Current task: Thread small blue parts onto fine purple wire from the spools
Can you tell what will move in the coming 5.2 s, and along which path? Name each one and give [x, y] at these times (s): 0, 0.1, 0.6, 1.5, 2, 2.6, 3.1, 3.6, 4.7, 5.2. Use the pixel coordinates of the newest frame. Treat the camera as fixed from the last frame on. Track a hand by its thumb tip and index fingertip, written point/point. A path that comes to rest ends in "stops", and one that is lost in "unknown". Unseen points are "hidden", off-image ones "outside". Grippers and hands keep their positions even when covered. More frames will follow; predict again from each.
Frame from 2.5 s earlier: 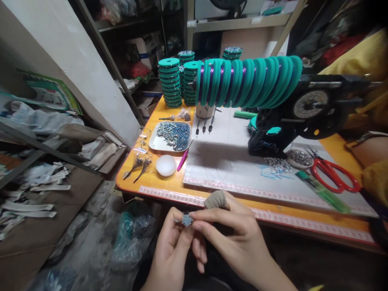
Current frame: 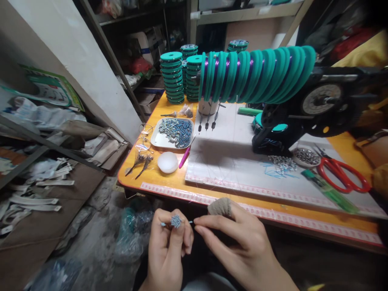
light blue bead cluster on a stem: [176, 221] [176, 221] [184, 224] [191, 220] [177, 217] [185, 218] [178, 216] [170, 210] [155, 237] [152, 240]
left hand: [176, 218]/[177, 233] [177, 218]/[178, 233] [185, 222]/[185, 237] [195, 221]/[192, 232] [181, 215]/[176, 231] [188, 218]/[182, 232] [184, 216]/[179, 231] [180, 214]/[189, 215] [185, 245]/[188, 258] unknown
right hand: [204, 225]/[197, 225] [204, 225]/[197, 225] [201, 224]/[197, 226] [201, 220]/[194, 219] [203, 220]/[197, 220] [204, 222]/[197, 221] [202, 227]/[200, 235] [213, 221]/[204, 223] [211, 227]/[195, 230] [231, 122]/[224, 125]

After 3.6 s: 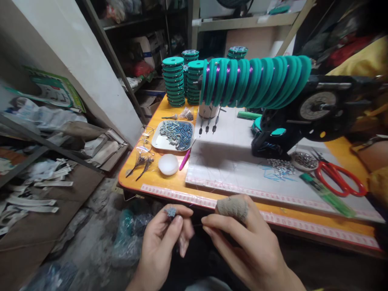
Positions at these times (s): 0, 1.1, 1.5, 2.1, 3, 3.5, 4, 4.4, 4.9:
light blue bead cluster on a stem: [171, 212] [157, 237] [153, 241] [149, 245] [119, 172] [135, 175] [153, 178] [169, 181] [174, 197]
thin blue tube piece: hidden hidden hidden hidden hidden hidden hidden [193, 188] [196, 206]
left hand: [181, 216]/[189, 217] [186, 246]/[189, 259] unknown
right hand: [214, 223]/[205, 224] [212, 229]/[196, 232] [232, 126]/[224, 129] [191, 241]/[177, 237] [202, 220]/[197, 219] [204, 222]/[199, 223] [206, 220]/[201, 221] [204, 216]/[203, 227] [205, 224]/[213, 238]

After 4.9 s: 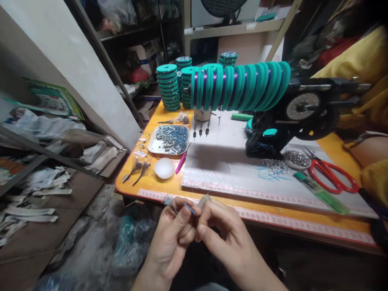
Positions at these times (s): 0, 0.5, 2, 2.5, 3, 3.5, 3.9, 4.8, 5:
light blue bead cluster on a stem: [168, 200] [166, 206] [160, 222] [185, 208] [181, 212] [182, 222] [183, 222] [131, 174] [136, 173]
left hand: [191, 205]/[191, 207] [193, 211]/[194, 212] [185, 218]/[185, 223] [185, 210]/[188, 219] [183, 213]/[185, 225] [178, 220]/[183, 232] [181, 218]/[183, 233] [132, 180]/[139, 176] [142, 176]/[143, 175]
right hand: [198, 226]/[207, 240] [199, 224]/[207, 239] [200, 230]/[188, 219] [197, 212]/[192, 212] [197, 218]/[192, 219] [201, 224]/[193, 225] [200, 224]/[196, 224] [200, 233]/[198, 240] [199, 233]/[193, 236]

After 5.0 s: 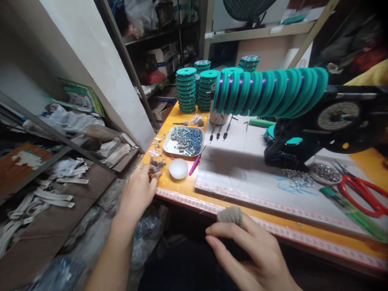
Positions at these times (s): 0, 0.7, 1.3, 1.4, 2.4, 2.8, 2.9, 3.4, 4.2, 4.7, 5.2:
light blue bead cluster on a stem: [152, 171] [156, 209] [184, 242] [182, 240] [174, 228] [177, 229] [177, 229] [177, 224] [142, 188] [149, 173] [158, 154]
slim dark bundle of beaded wire loops: [159, 167] [174, 195] [197, 222] [196, 222] [189, 222] [192, 223] [192, 223] [189, 224] [152, 179] [161, 172] [161, 172]
left hand: [156, 174]/[157, 173] [174, 195]/[174, 198] [201, 223]/[203, 224] [201, 222]/[201, 226] [204, 219]/[203, 230] [206, 221]/[205, 230] [207, 221]/[205, 231] [205, 221]/[204, 227] [156, 181]/[155, 171] [181, 148]/[182, 151] [186, 166]/[181, 164]
right hand: [215, 237]/[210, 240] [211, 223]/[207, 223] [215, 221]/[213, 227] [215, 223]/[213, 229] [215, 226]/[209, 226] [217, 229]/[207, 228] [218, 228]/[207, 228] [218, 230]/[211, 224] [219, 238]/[218, 257] [224, 237]/[212, 240] [217, 239]/[206, 242]

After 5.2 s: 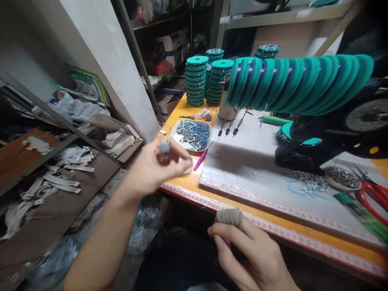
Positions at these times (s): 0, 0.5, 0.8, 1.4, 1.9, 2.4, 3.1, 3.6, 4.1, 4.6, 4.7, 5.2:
light blue bead cluster on a stem: [164, 146] [175, 198] [179, 200] [178, 204] [174, 218] [175, 224] [174, 209] [147, 251] [157, 217] [162, 199] [170, 208] [187, 228]
bushy dark bundle of beaded wire loops: [156, 160] [156, 160] [156, 160] [156, 160] [156, 160] [156, 160] [156, 160] [156, 160] [151, 157] [179, 190] [189, 199] [202, 216]
small grey-blue cylinder piece: hidden [203, 211] [206, 215] [209, 220] [211, 220] [217, 224] [218, 224] hidden hidden hidden hidden hidden
left hand: [193, 161]/[188, 158] [203, 207]/[202, 209] [205, 214]/[202, 218] [212, 218]/[208, 216] [210, 219]/[207, 217] [215, 226]/[212, 227] [199, 224]/[196, 234] [195, 237]/[195, 246] [153, 159]/[147, 161] [182, 193]/[178, 199] [191, 202]/[187, 207] [207, 216]/[205, 215]
right hand: [222, 236]/[211, 238] [224, 239]/[211, 242] [227, 232]/[217, 240] [223, 233]/[217, 244] [225, 227]/[211, 224] [221, 227]/[208, 219] [233, 219]/[220, 215] [207, 247]/[194, 237] [214, 237]/[205, 237] [213, 223]/[206, 221] [214, 218]/[208, 216] [221, 216]/[217, 217]

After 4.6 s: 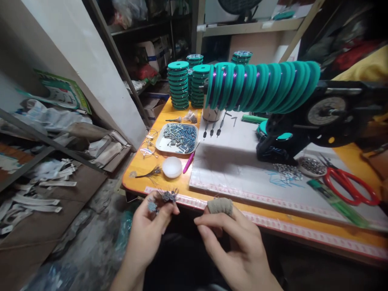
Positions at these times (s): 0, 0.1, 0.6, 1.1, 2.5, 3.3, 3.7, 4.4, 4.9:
light blue bead cluster on a stem: [152, 208] [161, 216] [178, 235] [167, 229] [159, 231] [125, 173] [146, 183] [189, 206] [199, 215]
bushy dark bundle of beaded wire loops: [168, 196] [179, 204] [192, 220] [180, 220] [173, 220] [140, 166] [141, 164] [150, 165] [150, 165]
left hand: [171, 199]/[169, 206] [182, 207]/[178, 212] [197, 219]/[195, 218] [197, 218]/[193, 225] [182, 222]/[180, 226] [137, 168]/[134, 163] [145, 166]/[143, 170] [194, 209]/[190, 218] [201, 217]/[197, 230]
right hand: [203, 226]/[196, 225] [204, 221]/[197, 219] [211, 217]/[206, 219] [210, 222]/[200, 218] [205, 234]/[199, 233] [208, 226]/[201, 227] [206, 224]/[199, 224] [206, 214]/[201, 214] [210, 216]/[204, 220]

